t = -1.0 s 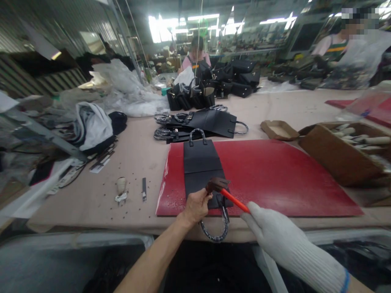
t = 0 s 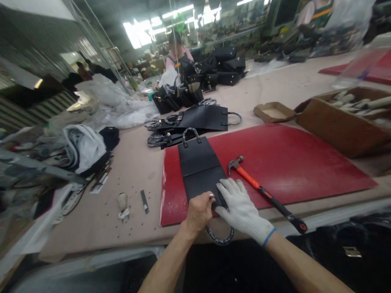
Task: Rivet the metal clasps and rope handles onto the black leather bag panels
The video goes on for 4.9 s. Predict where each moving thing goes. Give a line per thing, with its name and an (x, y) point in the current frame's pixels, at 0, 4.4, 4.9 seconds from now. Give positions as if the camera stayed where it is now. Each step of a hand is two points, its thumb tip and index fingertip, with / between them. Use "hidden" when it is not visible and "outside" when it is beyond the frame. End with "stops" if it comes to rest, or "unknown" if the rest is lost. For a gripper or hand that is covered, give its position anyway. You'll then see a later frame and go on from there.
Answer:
black leather bag panel with rope handles: (203, 118) (205, 120) (208, 137)
left hand: (214, 200)/(217, 202) (182, 130)/(180, 123) unknown

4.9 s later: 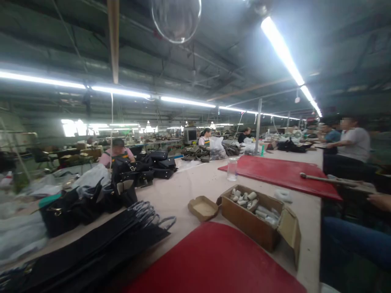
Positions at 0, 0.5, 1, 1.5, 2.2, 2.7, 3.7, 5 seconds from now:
black leather bag panel with rope handles: (126, 276) outside outside outside stops

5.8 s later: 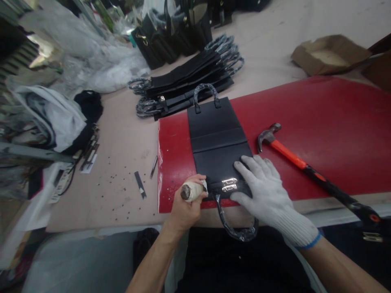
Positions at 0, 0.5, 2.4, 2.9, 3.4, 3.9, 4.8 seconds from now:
claw hammer with orange and black handle: (293, 158) (293, 158) hidden (303, 154) (303, 158) stops
punch tool wrapped in white tape: (193, 190) (198, 186) (206, 182) (202, 184) (202, 188) (205, 190) (200, 186)
left hand: (205, 191)/(203, 185) (206, 191)/(207, 185) (209, 190)/(212, 186) (209, 192)/(211, 180) (208, 195)/(205, 177) (200, 196)/(199, 179) (210, 190)/(208, 180)
right hand: (234, 189)/(236, 164) (243, 187)/(243, 168) unknown

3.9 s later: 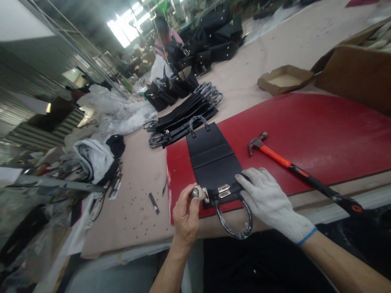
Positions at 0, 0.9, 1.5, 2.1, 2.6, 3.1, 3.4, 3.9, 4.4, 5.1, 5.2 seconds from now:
punch tool wrapped in white tape: (199, 193) (198, 194) (193, 198) (178, 193) (213, 186) (214, 187) (214, 188) (215, 188) stops
left hand: (195, 198)/(193, 186) (207, 196)/(205, 189) (203, 198)/(199, 193) (189, 192)/(189, 190) (226, 186)/(221, 180) (229, 187)/(223, 182) (229, 187)/(224, 182) (230, 188)/(225, 183) (231, 188)/(225, 182) stops
right hand: (243, 189)/(237, 177) (247, 190)/(238, 177) (250, 191)/(238, 179) (248, 192)/(237, 179) (246, 192)/(240, 170) (249, 192)/(244, 189) (249, 192)/(244, 190) (249, 191)/(245, 189) (249, 192)/(244, 189) (249, 197)/(240, 193) (249, 199)/(241, 196)

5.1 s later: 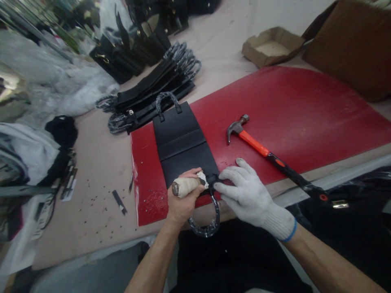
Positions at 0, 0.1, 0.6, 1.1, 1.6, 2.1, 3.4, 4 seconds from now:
punch tool wrapped in white tape: (187, 186) (189, 187) (186, 186) (184, 185) (175, 186) (166, 175) (170, 174) (170, 171)
left hand: (204, 185)/(198, 178) (206, 186)/(199, 180) (203, 185)/(197, 179) (200, 184)/(194, 178) (190, 185)/(185, 178) (179, 179)/(180, 172) (184, 178)/(184, 172) (182, 174)/(184, 171)
right hand: (224, 191)/(215, 187) (224, 193)/(216, 190) (221, 181)/(216, 173) (221, 180)/(220, 174) (205, 181)/(208, 183) (198, 187)/(202, 182) (197, 189)/(198, 180) (200, 190)/(201, 183)

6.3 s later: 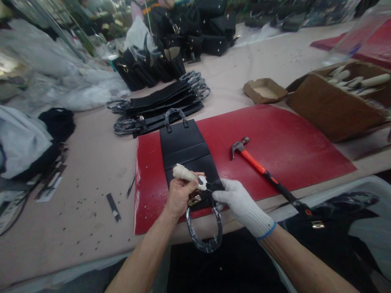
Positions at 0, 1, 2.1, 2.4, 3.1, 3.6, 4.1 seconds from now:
claw hammer with orange and black handle: (257, 164) (257, 164) (256, 164) (254, 165) (288, 185) (333, 183) hidden
punch tool wrapped in white tape: (187, 174) (195, 174) (202, 185) (203, 182) (207, 182) (209, 181) (211, 182)
left hand: (200, 179)/(198, 176) (207, 183)/(206, 178) (212, 193)/(211, 184) (213, 193)/(212, 184) (215, 193)/(214, 188) (216, 193)/(215, 191) (214, 192)/(213, 193)
right hand: (213, 196)/(211, 192) (218, 197)/(209, 188) (268, 180)/(269, 171) (263, 181)/(258, 171) (292, 203)/(299, 216) (323, 223)/(309, 221) unknown

